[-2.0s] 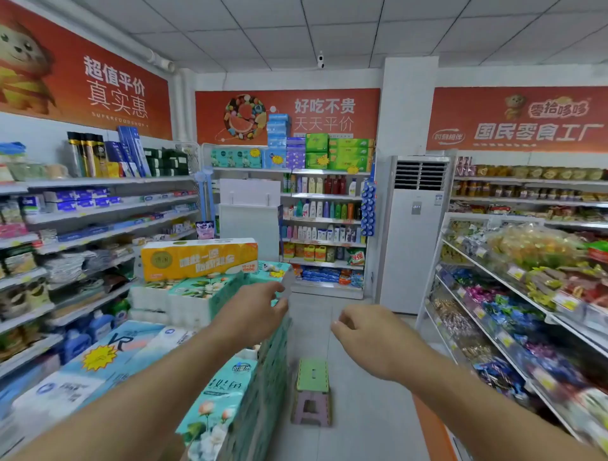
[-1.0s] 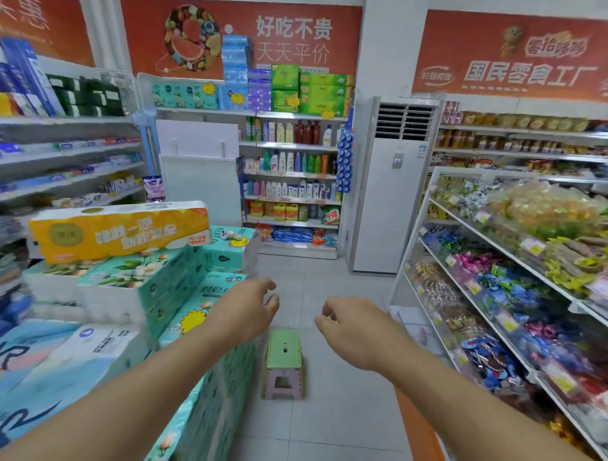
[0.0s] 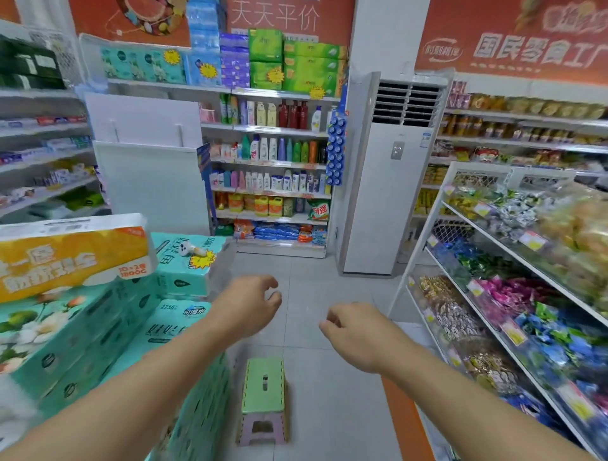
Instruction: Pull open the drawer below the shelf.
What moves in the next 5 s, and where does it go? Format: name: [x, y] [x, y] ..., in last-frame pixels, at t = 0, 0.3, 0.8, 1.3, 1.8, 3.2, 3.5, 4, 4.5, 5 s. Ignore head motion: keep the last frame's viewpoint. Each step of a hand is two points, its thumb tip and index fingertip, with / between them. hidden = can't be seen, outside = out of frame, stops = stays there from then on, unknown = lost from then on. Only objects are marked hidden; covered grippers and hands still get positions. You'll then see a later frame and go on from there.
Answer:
orange drawer: [404, 413] [404, 413] [404, 413] [404, 413] [404, 413] [404, 413] [404, 413] [404, 413] [404, 413] [415, 439]
left hand: [280, 290]/[277, 282] [303, 268]/[300, 264] [323, 239]/[321, 244] [365, 232]/[364, 237] [407, 243]/[405, 246] [388, 377]/[391, 380] [388, 377]/[394, 380] [372, 365]/[377, 365] [400, 379]/[402, 374] [396, 377]/[399, 378]
right hand: [322, 319]/[333, 331] [344, 281]/[351, 294] [353, 247]/[362, 258] [383, 236]/[390, 245] [422, 246]/[425, 253] [388, 379]/[390, 386] [387, 386]/[390, 393] [376, 373]/[379, 379] [404, 390]/[409, 400] [400, 394]/[405, 400]

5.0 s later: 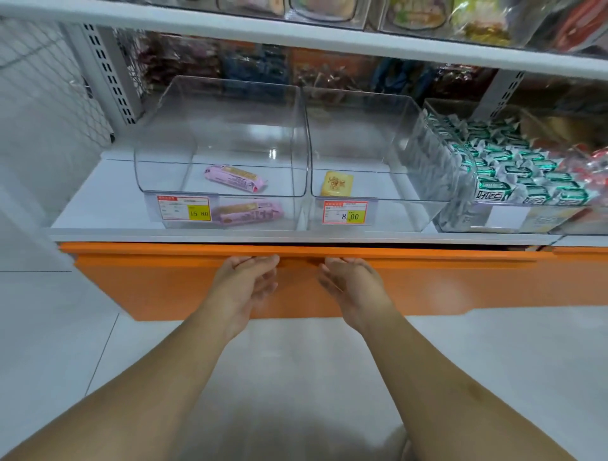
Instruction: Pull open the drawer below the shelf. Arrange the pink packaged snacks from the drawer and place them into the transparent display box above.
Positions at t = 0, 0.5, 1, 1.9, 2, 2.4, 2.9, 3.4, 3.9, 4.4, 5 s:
orange drawer: [304, 280] [313, 327] [311, 375] [297, 342] stops
pink wrapped snack bar: hidden hidden hidden hidden hidden [269, 319] [251, 207] [242, 172] [208, 160] [254, 187] [218, 147]
left hand: [280, 260]/[265, 259] [292, 351]/[285, 324] [306, 425]/[276, 400] [261, 357]/[260, 354] [259, 359]/[257, 359] [268, 332]/[260, 314] [266, 223]/[273, 217] [268, 212]/[276, 191] [251, 208]/[243, 173] [285, 241]/[278, 208] [274, 226]/[260, 182]
right hand: [324, 265]/[336, 259] [346, 342]/[346, 324] [326, 397]/[350, 401] [306, 351]/[317, 320] [311, 350]/[322, 327] [312, 333]/[331, 308] [316, 234]/[318, 241] [299, 205]/[284, 198] [304, 214]/[296, 177] [296, 199]/[306, 192] [259, 199]/[284, 181]

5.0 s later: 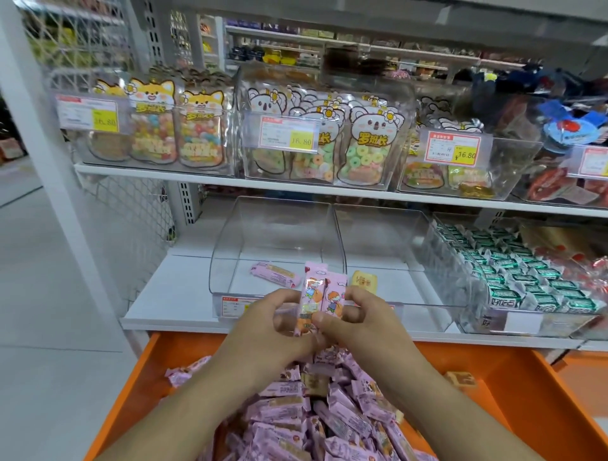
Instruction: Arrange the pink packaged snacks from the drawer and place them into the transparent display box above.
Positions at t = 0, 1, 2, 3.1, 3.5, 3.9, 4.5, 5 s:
pink wrapped snack bar: [275, 275] [275, 275] [267, 263] [274, 260] [279, 270] [272, 262] [257, 258] [259, 256]
pink wrapped snack bar: [311, 298] [239, 257] stops
pink wrapped snack bar: [333, 299] [232, 241] [224, 239] [224, 239] [224, 239] [224, 239] [236, 251] [249, 255]
left hand: [329, 339]/[316, 299] [220, 269]/[212, 228] [221, 271]/[212, 228] [219, 272]/[207, 227] stops
right hand: [314, 313]/[331, 295] [242, 247]/[256, 252] [271, 269]/[269, 250] [272, 245]/[283, 249] [278, 263]/[291, 247] [270, 260]/[273, 244] [241, 269]/[244, 243] [251, 272]/[252, 246]

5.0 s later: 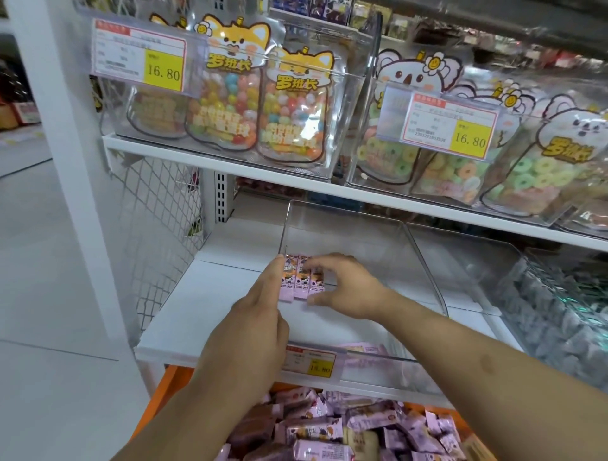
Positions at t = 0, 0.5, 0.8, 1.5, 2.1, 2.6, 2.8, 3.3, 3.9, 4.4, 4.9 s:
pink wrapped snack bar: [363, 355] [341, 336] [335, 320] [322, 314] [330, 311] [332, 283] [330, 279] [332, 281] stops
left hand: [276, 306]/[269, 244] [276, 305]/[270, 243] [277, 304]/[270, 244] [277, 308]/[270, 244] [277, 306]/[270, 244] [277, 307]/[269, 243] [278, 307]/[273, 243] [277, 309]/[275, 246] [303, 322]/[284, 256] outside/[368, 445] outside
right hand: [305, 299]/[305, 264] [319, 333]/[320, 308] [327, 309]/[313, 282] [349, 316]/[341, 305] [319, 319]/[335, 292] [332, 301]/[330, 271] [329, 295]/[325, 271] [298, 304]/[287, 263] [327, 309]/[317, 265] outside outside

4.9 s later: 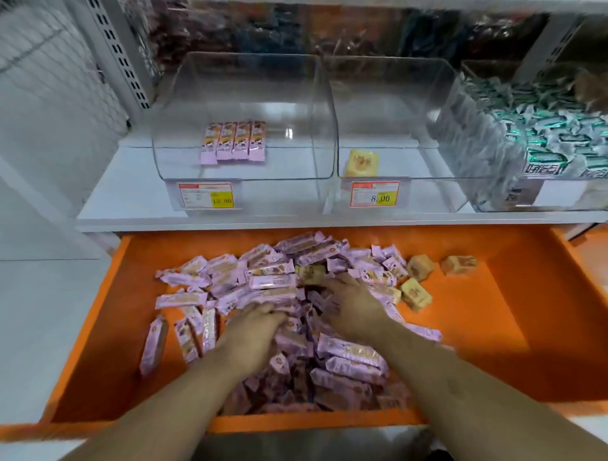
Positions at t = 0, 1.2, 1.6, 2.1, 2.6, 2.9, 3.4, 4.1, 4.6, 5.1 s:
pink wrapped snack bar: hidden [307, 205] [245, 171] [218, 173] [270, 179] [258, 198] [269, 112] [286, 131] [275, 142] [271, 112]
pink wrapped snack bar: hidden [336, 231] [327, 171] [283, 186] [318, 209] [307, 217] [302, 144] [311, 150] [308, 159] [308, 157]
left hand: [272, 348]/[286, 322] [311, 256]/[317, 228] [293, 212]/[281, 209] [287, 220]/[280, 201] [312, 219]/[295, 206] [303, 204]/[290, 178] [298, 139]/[295, 106] [302, 144]/[297, 134] [299, 170]/[291, 144] [314, 173]/[313, 160]
right hand: [324, 316]/[316, 282] [349, 189]/[344, 174] [360, 182]/[365, 181] [302, 223]/[315, 209] [293, 181]/[293, 159] [284, 185]/[284, 165] [315, 105]/[306, 76] [337, 136]/[327, 101] stops

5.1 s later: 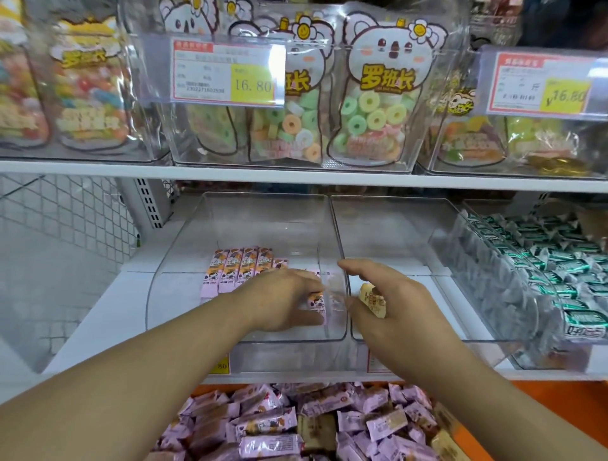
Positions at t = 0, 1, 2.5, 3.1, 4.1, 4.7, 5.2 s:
pink wrapped snack bar: [315, 297] [292, 272] stops
pink wrapped snack bar: hidden hidden hidden outside [305, 415] [235, 371] [256, 337]
pink wrapped snack bar: hidden hidden hidden outside [343, 401] [349, 349] [287, 335]
left hand: [323, 317]/[321, 298] [288, 295]/[296, 258] outside/[298, 451] [323, 437]/[329, 441] [334, 437]/[324, 377] [278, 373]/[251, 324] [292, 345]/[275, 316]
right hand: [350, 296]/[339, 256] [351, 295]/[339, 259] [391, 460]/[374, 426] outside/[392, 428] [339, 370]/[347, 331] [367, 346]/[379, 330] [311, 362]/[313, 368]

